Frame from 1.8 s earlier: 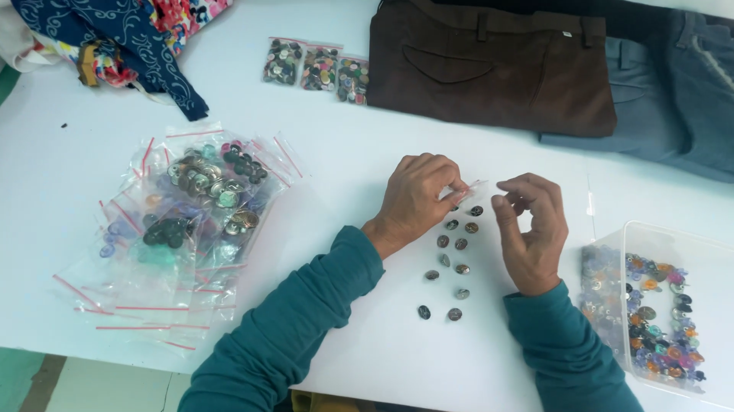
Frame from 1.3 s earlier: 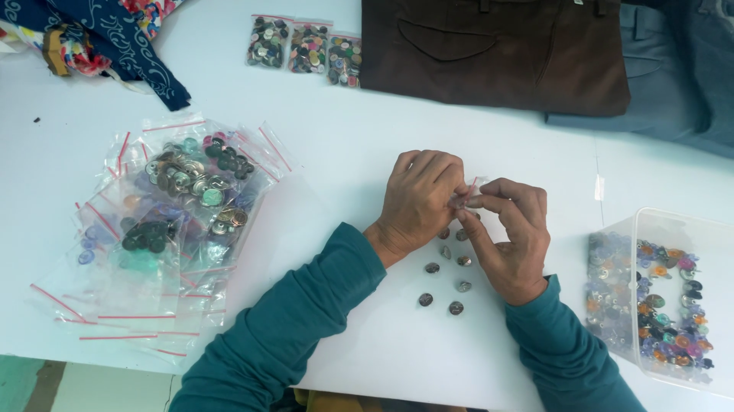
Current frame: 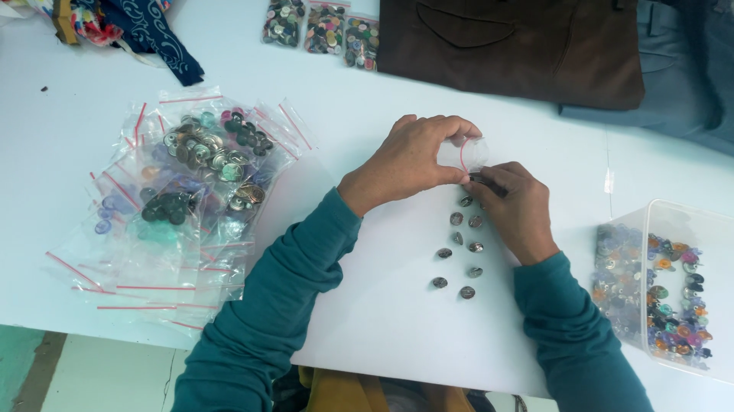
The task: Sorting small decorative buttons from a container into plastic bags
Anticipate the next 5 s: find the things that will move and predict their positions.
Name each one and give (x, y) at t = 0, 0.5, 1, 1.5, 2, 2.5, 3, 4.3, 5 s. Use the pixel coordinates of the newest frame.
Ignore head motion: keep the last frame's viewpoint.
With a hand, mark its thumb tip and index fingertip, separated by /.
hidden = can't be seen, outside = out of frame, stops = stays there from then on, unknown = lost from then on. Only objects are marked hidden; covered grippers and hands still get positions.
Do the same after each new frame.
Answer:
small clear zip bag with red seal: (464, 154) (464, 164) (474, 175) (477, 176) (467, 159) (469, 165) (471, 168) (466, 163) (470, 171)
left hand: (467, 181)/(476, 136) (462, 187)/(474, 144) (475, 198)/(490, 156) (472, 199)/(487, 158) (464, 185)/(476, 140) (467, 191)/(480, 146) (471, 195)/(484, 150) (464, 189)/(477, 143) (470, 196)/(482, 153)
right hand: (465, 182)/(477, 172) (492, 172)/(496, 165) (499, 176)/(503, 162) (504, 176)/(508, 161) (478, 187)/(489, 175) (455, 193)/(455, 190) (506, 176)/(510, 162) (459, 211)/(460, 197) (499, 189)/(502, 179)

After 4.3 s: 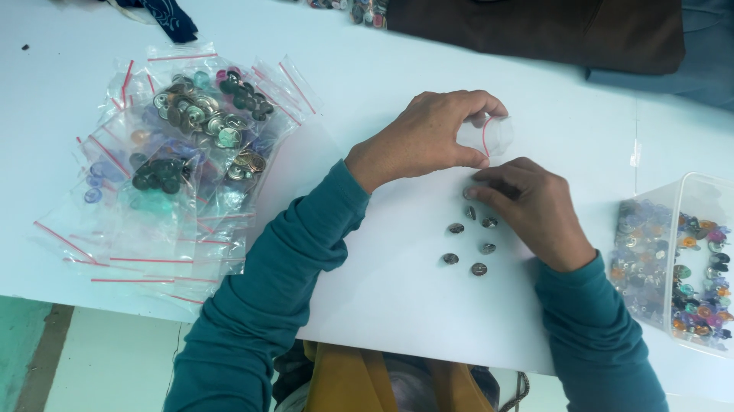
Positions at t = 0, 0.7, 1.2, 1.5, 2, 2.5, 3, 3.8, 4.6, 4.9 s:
small clear zip bag with red seal: (485, 136) (489, 145) (496, 156) (494, 155) (494, 157) (490, 144) (489, 137) (492, 155) (492, 155) (488, 144)
left hand: (481, 165)/(499, 114) (489, 173)/(503, 125) (496, 187)/(512, 139) (494, 187)/(511, 139) (494, 187)/(511, 138) (489, 174)/(505, 125) (487, 166)/(501, 120) (493, 185)/(508, 141) (491, 186)/(508, 141) (486, 174)/(501, 129)
right hand: (475, 189)/(476, 174) (521, 165)/(524, 155) (529, 156)/(537, 148) (529, 155)/(538, 147) (529, 155)/(535, 147) (534, 158)/(536, 154) (475, 220)/(466, 211) (524, 176)/(526, 159) (532, 167)/(535, 154) (514, 241)/(503, 214)

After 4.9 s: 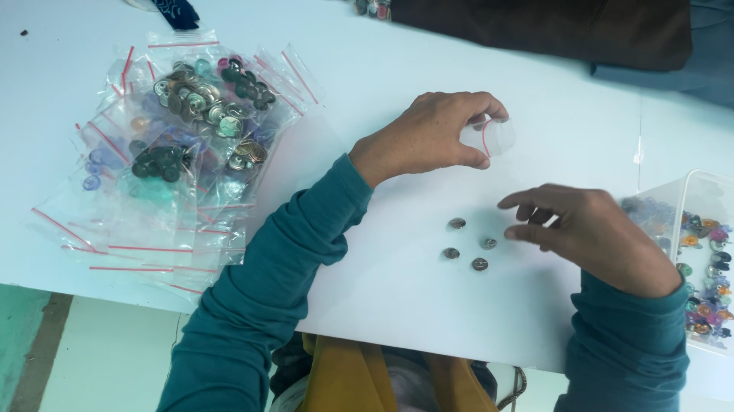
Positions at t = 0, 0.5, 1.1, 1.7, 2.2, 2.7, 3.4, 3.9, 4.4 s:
small clear zip bag with red seal: (489, 137) (487, 137) (494, 153) (499, 160) (496, 152) (492, 142) (501, 159) (506, 172) (506, 172)
round metal button: (456, 223) (451, 231) (547, 159) hidden hidden hidden hidden hidden hidden
round metal button: (489, 243) (510, 216) (541, 177) hidden hidden hidden hidden hidden hidden
round metal button: (451, 253) (451, 253) (451, 253) (451, 253) (451, 253) (450, 268) hidden hidden hidden
left hand: (486, 168)/(502, 123) (484, 165)/(501, 118) (490, 184)/(509, 137) (495, 190)/(513, 145) (491, 183)/(510, 136) (488, 173)/(504, 127) (494, 186)/(514, 143) (498, 200)/(521, 157) (498, 200)/(521, 158)
right hand: (513, 236)/(503, 209) (451, 247)/(439, 230) (541, 168)/(552, 155) (535, 167)/(545, 151) (543, 169)/(546, 155) (447, 279)/(441, 268) (552, 183)/(566, 173) (544, 181)/(559, 171) (541, 179)/(555, 171)

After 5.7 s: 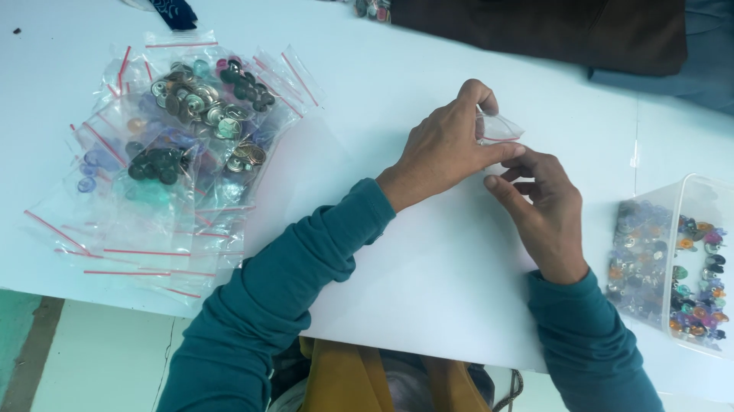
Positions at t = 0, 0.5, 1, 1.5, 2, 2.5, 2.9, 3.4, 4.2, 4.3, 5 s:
small clear zip bag with red seal: (497, 130) (516, 137) (524, 142) (533, 151) (537, 157) (539, 161) (537, 154) (529, 136) (514, 143) (516, 147) (504, 163)
left hand: (522, 151)/(487, 115) (493, 166)/(506, 106) (499, 176)/(517, 127) (512, 179)/(507, 163) (513, 192)/(489, 182) (521, 193)/(493, 181) (525, 176)/(508, 169) (512, 149)/(500, 148) (501, 150)/(487, 153) (506, 155)/(493, 157) (491, 181)/(483, 177)
right hand: (491, 180)/(506, 150) (521, 152)/(521, 154) (520, 153)/(517, 147) (530, 149)/(528, 142) (515, 160)/(518, 154) (506, 165)/(513, 160) (523, 153)/(521, 154) (520, 156)/(523, 156) (508, 162)/(509, 160) (498, 164)/(500, 163) (491, 182)/(492, 181)

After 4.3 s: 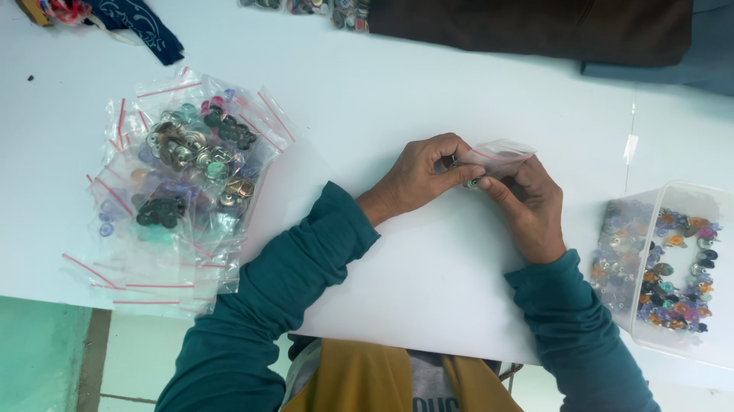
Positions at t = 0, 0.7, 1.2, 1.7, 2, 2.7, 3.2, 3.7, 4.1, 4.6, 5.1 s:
small clear zip bag with red seal: (491, 161) (478, 179) (475, 181) (478, 174) (478, 175) (488, 175) (477, 177) (481, 181) (471, 187) (469, 182) (475, 179)
left hand: (479, 172)/(468, 172) (464, 198)/(458, 192) (460, 194)/(449, 195) (459, 188)/(456, 184) (459, 189)/(458, 183) (463, 190)/(459, 186) (462, 185)/(459, 185) (464, 196)/(455, 195) (464, 198)/(456, 195) (461, 193)/(452, 192) (462, 199)/(454, 186)
right hand: (474, 178)/(478, 174) (466, 197)/(468, 195) (463, 198)/(465, 198) (458, 196)/(463, 195) (464, 196)/(466, 192) (491, 181)/(491, 187) (479, 182)/(477, 191) (493, 179)/(496, 184) (477, 191)/(485, 187) (462, 193)/(466, 186) (466, 198)/(469, 194)

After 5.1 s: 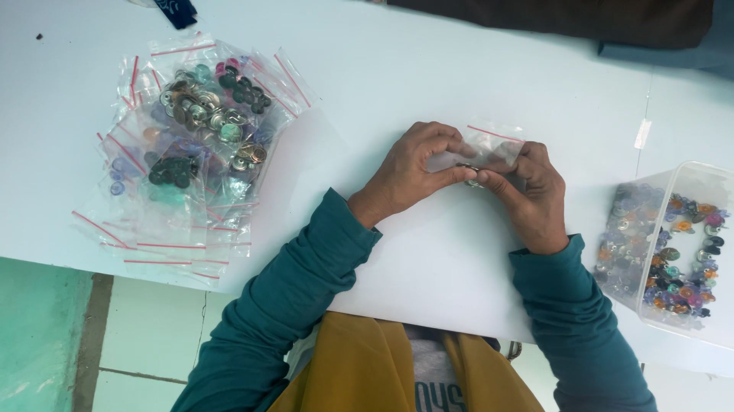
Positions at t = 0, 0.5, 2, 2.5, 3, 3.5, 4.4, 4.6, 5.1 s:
small clear zip bag with red seal: (489, 153) (490, 164) (485, 170) (485, 166) (493, 161) stops
left hand: (474, 173)/(466, 160) (472, 172)/(458, 172) (477, 173)/(473, 170) (480, 167)/(476, 166) (476, 175)/(473, 170) (474, 165)/(467, 167) (467, 157)/(460, 162) (469, 161)/(465, 159) (471, 167)/(464, 165)
right hand: (477, 173)/(481, 170) (479, 174)/(481, 170) (487, 173)/(492, 169) (465, 181)/(468, 175) (473, 181)/(477, 178) (492, 168)/(489, 173) stops

